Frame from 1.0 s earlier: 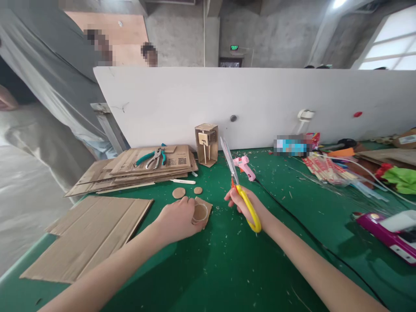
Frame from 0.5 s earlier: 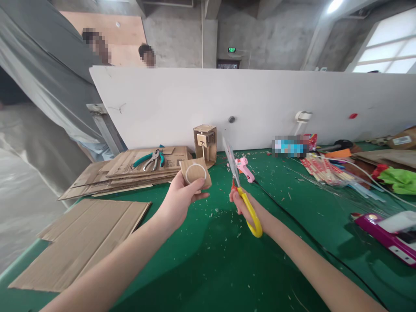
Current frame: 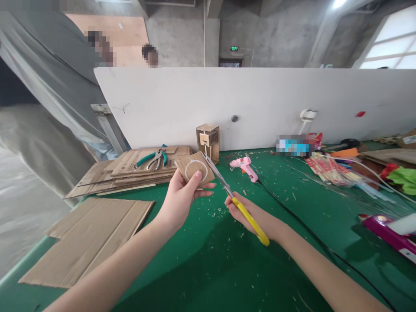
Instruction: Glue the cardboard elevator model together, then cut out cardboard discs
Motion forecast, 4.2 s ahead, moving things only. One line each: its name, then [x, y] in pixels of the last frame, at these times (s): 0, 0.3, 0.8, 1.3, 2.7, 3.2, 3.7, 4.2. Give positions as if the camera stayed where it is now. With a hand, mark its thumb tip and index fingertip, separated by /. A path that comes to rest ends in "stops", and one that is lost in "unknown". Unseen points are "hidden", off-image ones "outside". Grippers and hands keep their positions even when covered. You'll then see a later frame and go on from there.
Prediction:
cardboard piece with white circle: [195, 170] [192, 169] [195, 170] [198, 171] [199, 174] [199, 176] stops
left hand: [203, 171]/[199, 169] [201, 170]/[196, 168] [203, 172]/[199, 172] [206, 173]/[201, 175] [206, 178]/[203, 180] [205, 178]/[202, 180] [203, 179]/[197, 184] [206, 181]/[199, 185]

